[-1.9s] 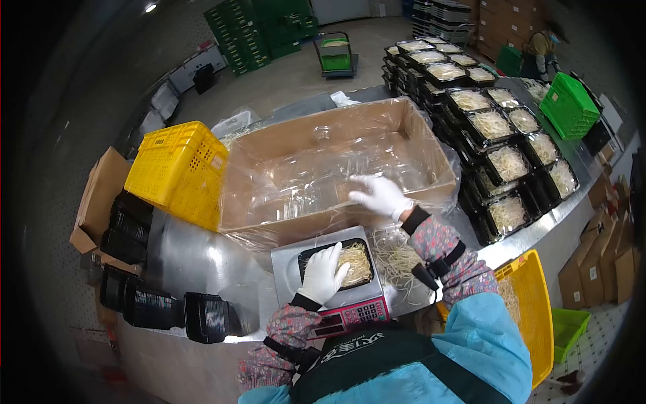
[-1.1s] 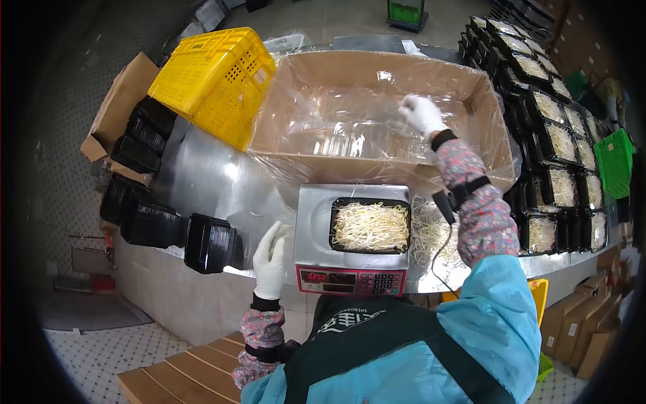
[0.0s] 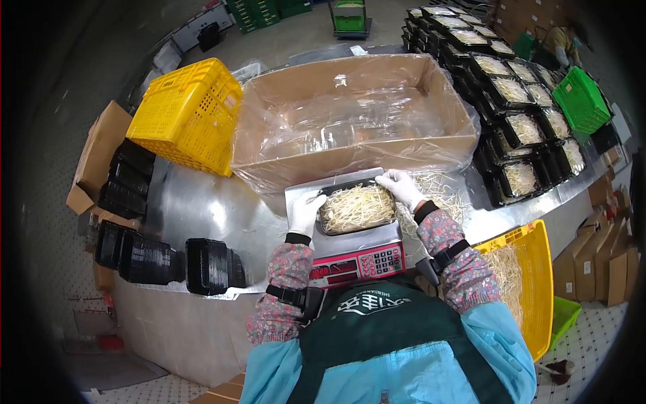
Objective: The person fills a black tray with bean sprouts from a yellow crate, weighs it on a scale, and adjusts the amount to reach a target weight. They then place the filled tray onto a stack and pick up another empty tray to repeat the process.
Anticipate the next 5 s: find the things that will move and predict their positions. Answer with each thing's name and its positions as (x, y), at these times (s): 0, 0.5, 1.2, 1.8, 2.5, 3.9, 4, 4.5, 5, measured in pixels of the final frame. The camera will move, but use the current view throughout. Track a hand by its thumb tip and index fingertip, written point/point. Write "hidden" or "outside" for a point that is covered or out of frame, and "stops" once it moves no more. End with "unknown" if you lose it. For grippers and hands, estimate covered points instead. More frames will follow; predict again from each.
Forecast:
black tray of bean sprouts: (356, 207) (358, 206) (471, 211) (534, 173) stops
clear plastic lid: (356, 205) (358, 205) (472, 209) (535, 172) stops
black plastic tray: (206, 267) (206, 267) (206, 267) (206, 267) (212, 266) (438, 196) (440, 199) (446, 204) (446, 204)
left hand: (323, 199)/(323, 195) (327, 232)/(326, 229) (415, 212)/(414, 193) (383, 197)/(385, 189) (238, 235)/(220, 227) (438, 222)/(441, 213) (442, 225)/(445, 218) (543, 303)/(537, 297) (525, 335)/(525, 324)
right hand: (378, 179)/(380, 182) (392, 214)/(400, 210) (487, 204)/(484, 197) (541, 177)/(556, 180) (526, 154)/(536, 149) (496, 263)/(489, 256) (501, 270)/(493, 262) (551, 295)/(560, 289) (555, 313)/(570, 311)

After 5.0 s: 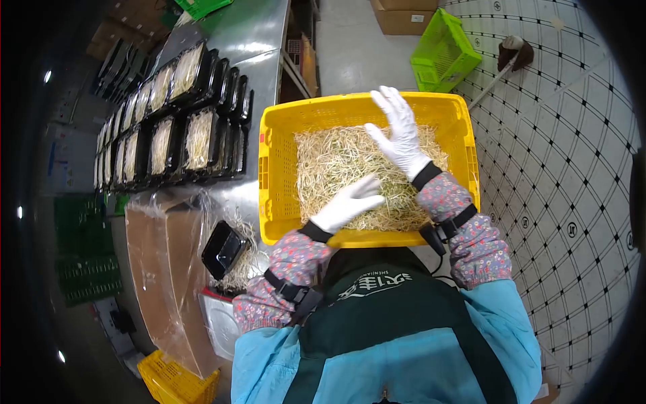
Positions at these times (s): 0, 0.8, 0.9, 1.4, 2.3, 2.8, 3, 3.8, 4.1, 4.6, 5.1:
left hand: (378, 199)/(374, 178) (390, 187)/(375, 164) (393, 202)/(379, 181) (389, 209)/(378, 188) (380, 182)/(369, 159) (392, 195)/(376, 177) (387, 193)/(369, 169) (381, 185)/(393, 197) (366, 192)/(383, 194) (369, 181)/(382, 185) (362, 195)/(381, 201)
right hand: (370, 126)/(376, 94) (408, 186)/(415, 152) (399, 185)/(407, 155) (395, 184)/(403, 160) (386, 174)/(402, 168) (394, 186)/(402, 173) (390, 183)/(402, 175) (392, 176)/(404, 174) (391, 176)/(403, 174) (395, 164)/(402, 164) (390, 168)/(406, 169)

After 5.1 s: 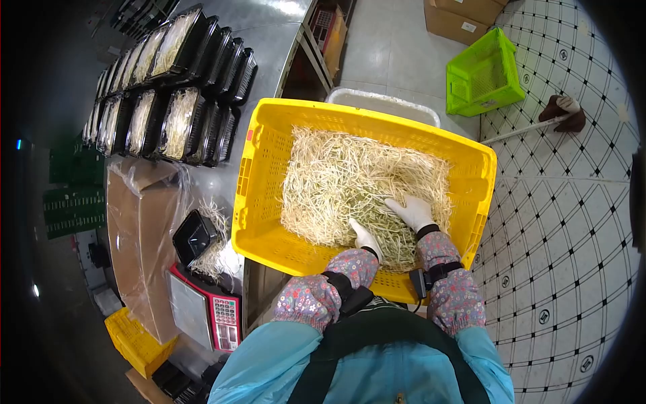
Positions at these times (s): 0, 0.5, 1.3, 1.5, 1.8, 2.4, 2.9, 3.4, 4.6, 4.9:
left hand: (349, 218)/(368, 224) (326, 193)/(356, 186) (263, 192)/(282, 192) (268, 196)/(285, 194) (277, 190)/(298, 187) (285, 191)/(302, 190) (323, 175)/(319, 165) (325, 176)/(324, 169) (332, 209)/(331, 204) (318, 219)/(332, 168)
right hand: (387, 203)/(405, 204) (372, 180)/(395, 181) (316, 203)/(324, 182) (314, 170)/(337, 141) (295, 219)/(300, 186) (290, 207)/(309, 189) (373, 177)/(385, 166) (380, 174)/(390, 164) (356, 164)/(375, 143) (355, 214)/(367, 160)

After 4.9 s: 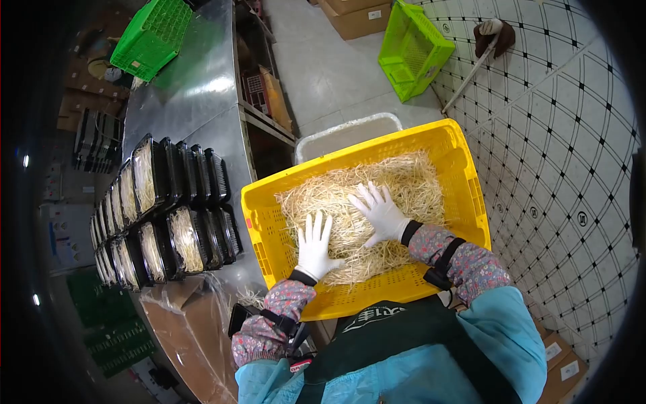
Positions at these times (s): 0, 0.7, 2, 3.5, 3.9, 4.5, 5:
black plastic tray: (240, 319) (240, 319) (240, 319) (240, 319) (240, 319) (247, 324) (216, 373)
bunch of bean sprouts: hidden (356, 210) (355, 201) (325, 214) (328, 218) (338, 213) (248, 306)
left hand: (340, 262)/(328, 216) (342, 227)/(333, 212) (327, 219)/(329, 200) (236, 322)/(233, 309) (236, 349)/(229, 354) (243, 346)/(244, 343) (217, 379)/(200, 385)
right hand: (368, 241)/(352, 193) (377, 205)/(366, 185) (393, 195)/(396, 187) (337, 226)/(331, 188) (340, 231)/(330, 196) (341, 227)/(335, 184) (272, 309)/(233, 290)

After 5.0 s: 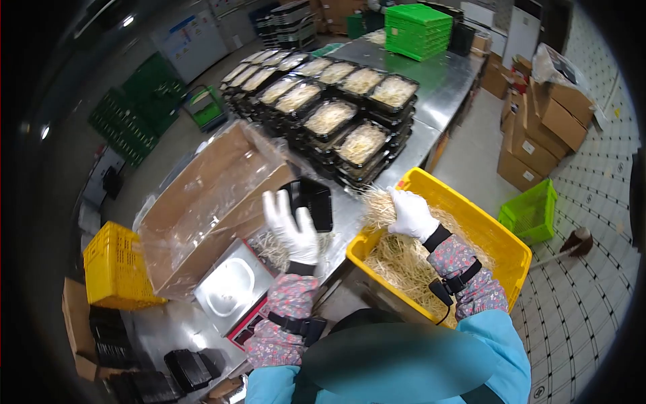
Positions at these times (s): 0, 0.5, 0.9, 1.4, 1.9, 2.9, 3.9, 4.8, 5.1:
black plastic tray: (307, 206) (228, 272) (217, 285) (219, 281) stops
bunch of bean sprouts: (382, 208) (228, 272) (218, 283) (218, 282) (215, 283) (215, 283) (218, 284) (224, 279) (224, 279)
left hand: (302, 209)/(283, 193) (222, 279)/(216, 269) (214, 289)/(203, 276) (216, 287)/(208, 276) (189, 300)/(177, 289) (217, 295)/(188, 282) (207, 303)/(198, 292) (195, 296)/(190, 281) (225, 281)/(207, 265)
right hand: (391, 227)/(391, 190) (229, 275)/(215, 264) (222, 301)/(208, 281) (221, 295)/(208, 279) (239, 243)/(228, 220) (201, 268)/(202, 263) (223, 274)/(219, 270) (229, 253)/(223, 241) (209, 274)/(206, 256)

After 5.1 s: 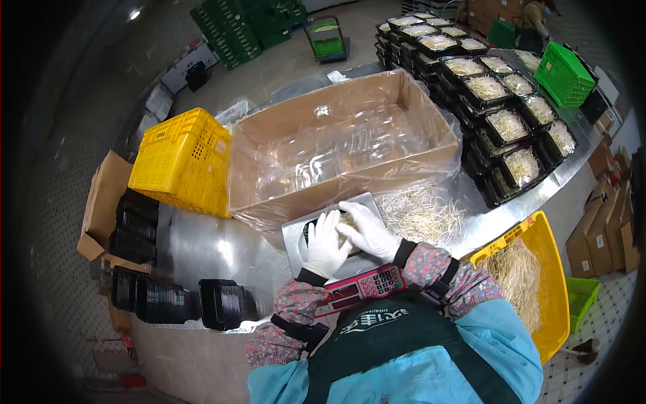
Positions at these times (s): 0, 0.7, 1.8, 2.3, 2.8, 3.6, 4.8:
black plastic tray: (338, 233) (338, 233) (338, 233) (338, 233) (342, 236) (358, 240) (531, 157)
clear plastic lid: hidden hidden (375, 152) (337, 232) (342, 234) (360, 238) (532, 155)
bunch of bean sprouts: (339, 231) (339, 231) (339, 231) (339, 231) (342, 236) (356, 241) (531, 157)
left hand: (349, 239)/(336, 213) (355, 241)/(339, 215) (334, 251)/(310, 219) (302, 235)/(298, 224) (309, 227)/(308, 225) (327, 262)/(322, 257) (274, 259)/(257, 247)
right hand: (342, 228)/(345, 204) (323, 153)/(323, 130) (399, 158)/(396, 128) (359, 217)/(360, 198) (358, 207)/(361, 209) (386, 251)/(396, 246) (537, 187)/(530, 190)

